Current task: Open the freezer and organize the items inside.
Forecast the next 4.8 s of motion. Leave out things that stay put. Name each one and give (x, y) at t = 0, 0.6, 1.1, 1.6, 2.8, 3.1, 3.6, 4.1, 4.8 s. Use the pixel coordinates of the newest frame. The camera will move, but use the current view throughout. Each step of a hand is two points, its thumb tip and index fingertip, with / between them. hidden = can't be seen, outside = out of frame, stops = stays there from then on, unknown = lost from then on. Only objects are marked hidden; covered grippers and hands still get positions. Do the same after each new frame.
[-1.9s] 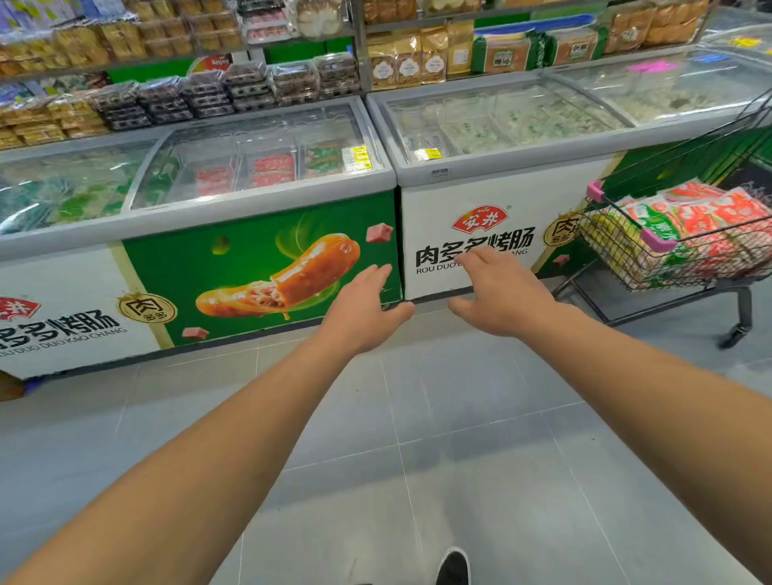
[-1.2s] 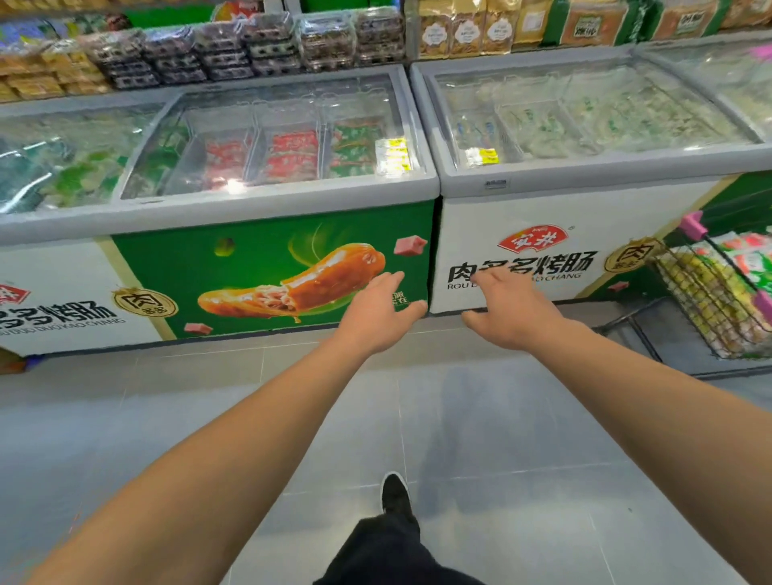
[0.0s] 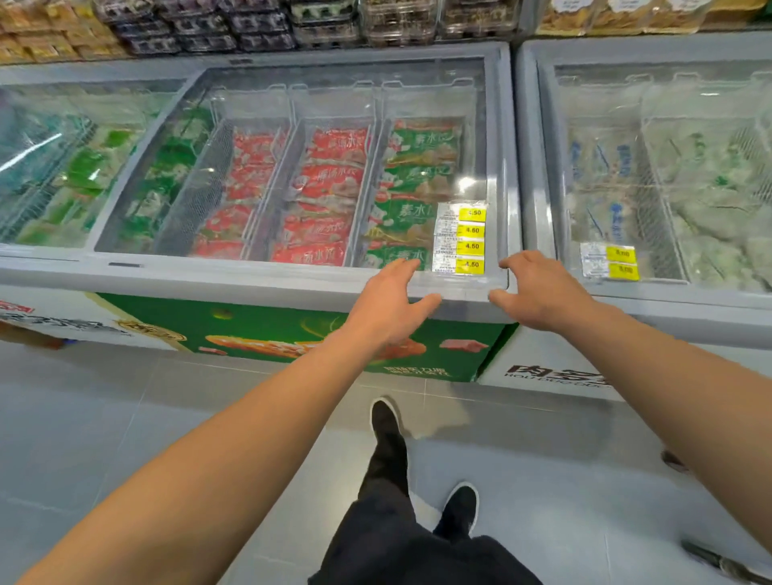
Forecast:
sliding glass freezer lid: (308, 163) (308, 163) (338, 168) (343, 156) (284, 143) (240, 145) (175, 141) (139, 137) (95, 123)
left hand: (435, 289)/(414, 253) (444, 204)/(435, 177) (493, 187)/(502, 162) (491, 175)/(506, 173) (419, 178)/(421, 183) (372, 178)/(377, 180) (300, 179)/(312, 179) (269, 179)/(282, 175) (230, 178)/(246, 172)
right hand: (489, 289)/(502, 257) (478, 211)/(503, 189) (493, 219)/(507, 198) (496, 221)/(510, 200) (404, 233)/(421, 203) (356, 249)/(369, 205) (282, 253)/(295, 201) (255, 255)/(270, 206) (219, 254)/(234, 206)

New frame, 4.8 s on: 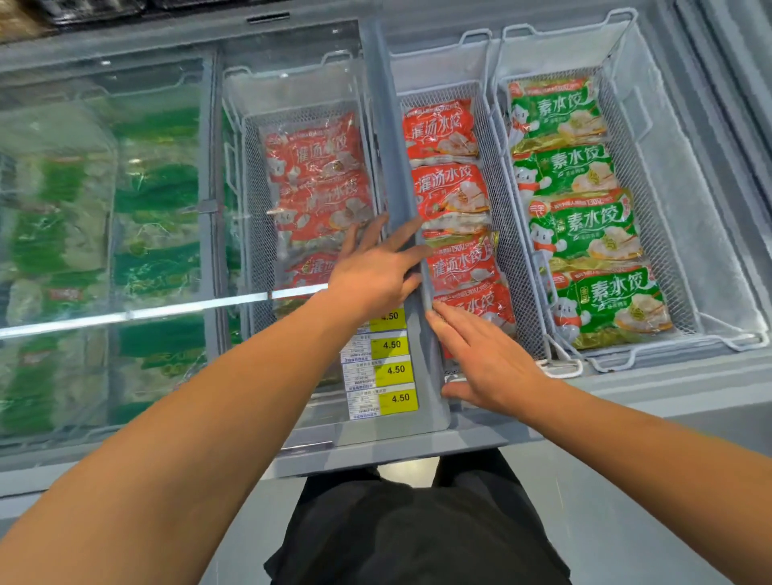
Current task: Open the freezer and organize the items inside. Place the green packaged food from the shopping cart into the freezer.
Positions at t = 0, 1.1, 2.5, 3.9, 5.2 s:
sliding glass freezer lid: (169, 241) outside (220, 473) hidden hidden
left hand: (419, 270)/(429, 249) (212, 305)/(237, 275) (648, 578)/(627, 506) outside outside
right hand: (439, 395)/(430, 312) (244, 415)/(238, 340) outside/(726, 578) outside outside

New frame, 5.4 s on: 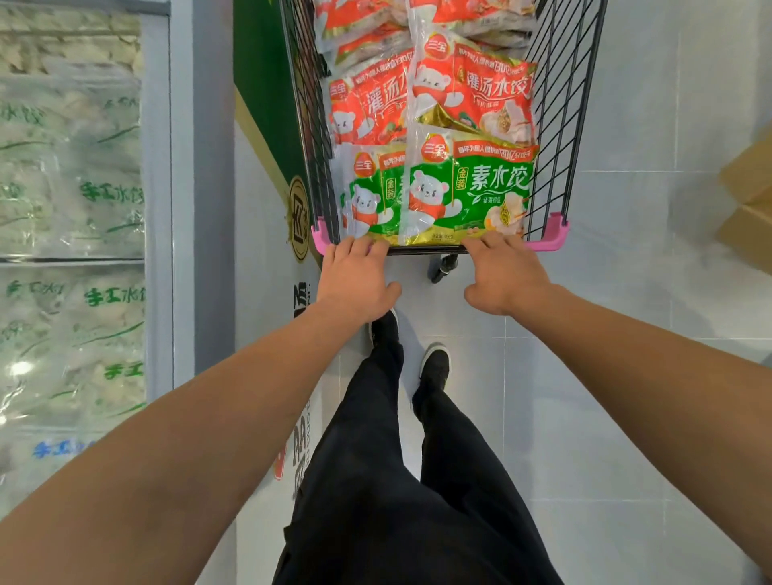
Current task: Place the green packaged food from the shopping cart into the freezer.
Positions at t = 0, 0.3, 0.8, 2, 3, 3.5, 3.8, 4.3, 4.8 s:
wire shopping cart with pink corners: (443, 109) (435, 131) (450, 195) (441, 330) (444, 427) (435, 431) (440, 418) stops
green dumpling bag: (470, 189) (470, 189) (470, 189) (470, 189) (470, 189) (470, 189) (470, 189) (408, 573) outside
left hand: (396, 285)/(382, 243) (403, 319)/(386, 276) (416, 396)/(421, 388) outside outside outside outside outside outside
right hand: (470, 290)/(467, 238) (476, 308)/(471, 272) (505, 380)/(498, 373) outside/(493, 578) outside outside outside outside outside

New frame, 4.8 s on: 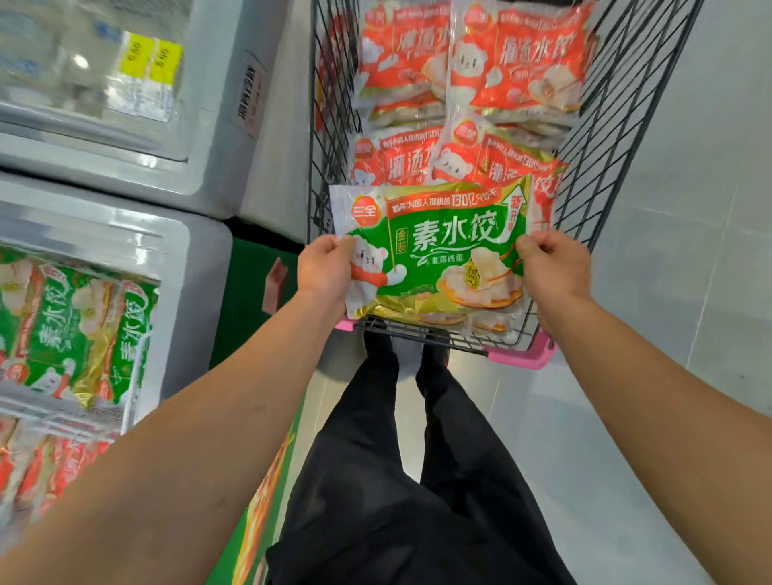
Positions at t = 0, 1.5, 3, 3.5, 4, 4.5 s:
green dumpling bag: (434, 251) outside (106, 369) (116, 356) stops
green dumpling bag: (389, 271) (389, 271) (389, 271) (389, 271) (389, 271) (421, 266)
left hand: (355, 242)/(352, 254) outside (18, 450)/(28, 438) (117, 383)/(125, 359) (361, 299)/(356, 284) (390, 269)/(384, 261)
right hand: (525, 234)/(518, 241) outside (60, 368)/(70, 339) (252, 328)/(252, 303) (484, 280)/(489, 259) (474, 288)/(486, 271)

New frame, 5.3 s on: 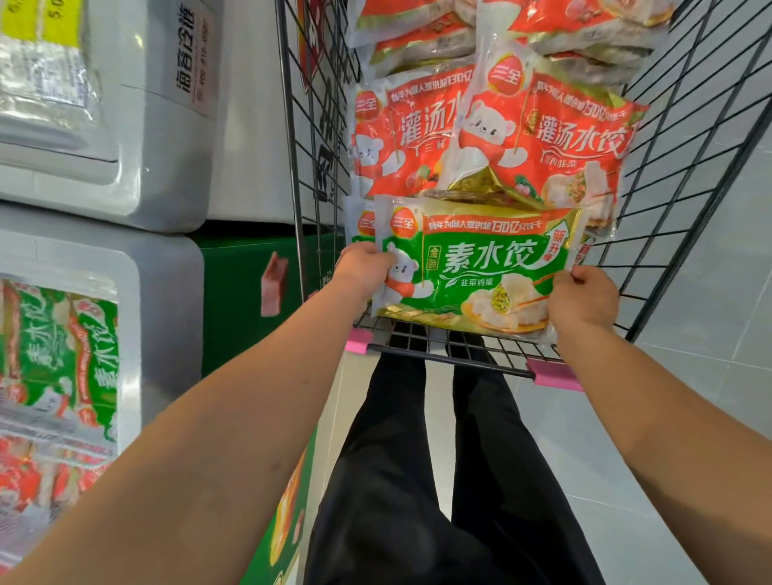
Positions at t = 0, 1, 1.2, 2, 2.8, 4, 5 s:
green dumpling bag: (474, 268) (266, 315) (137, 409) outside (35, 354) (27, 350) (27, 350)
left hand: (392, 258)/(393, 265) (132, 435)/(144, 449) (22, 548)/(28, 568) outside outside/(15, 435) (14, 495)/(21, 466) (409, 292)/(396, 270)
right hand: (571, 272)/(565, 272) (363, 222)/(347, 251) (150, 335)/(141, 361) outside outside outside (560, 310)/(557, 281)

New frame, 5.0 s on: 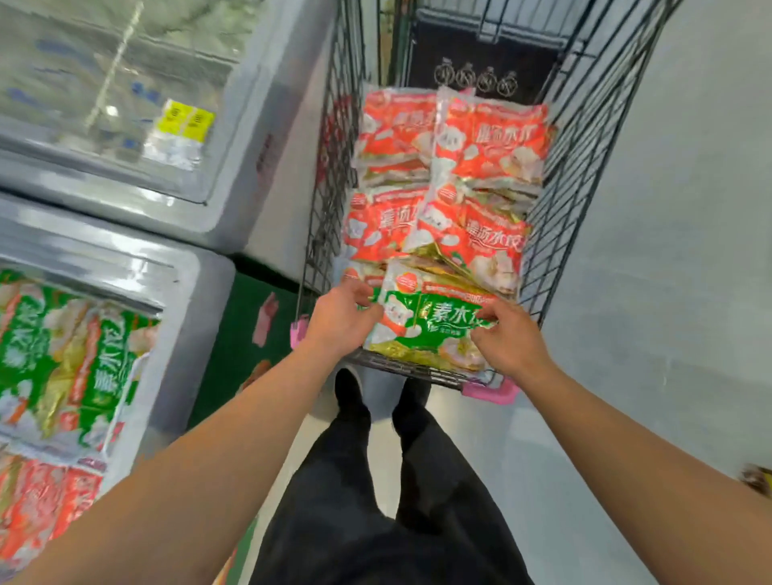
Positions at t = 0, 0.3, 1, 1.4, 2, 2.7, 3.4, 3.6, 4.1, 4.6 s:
green dumpling bag: (434, 320) (436, 318) (402, 319) (406, 321) (417, 292) (211, 311) (19, 418) outside outside (2, 321)
left hand: (377, 305)/(370, 294) (374, 298)/(372, 287) (340, 285)/(339, 288) (355, 289)/(350, 297) (330, 283)/(327, 290) (61, 394)/(42, 414) outside outside outside outside
right hand: (476, 331)/(475, 315) (470, 331)/(471, 318) (466, 328)/(472, 317) (468, 324)/(463, 322) (506, 282)/(503, 280) (252, 246)/(238, 254) outside outside outside outside

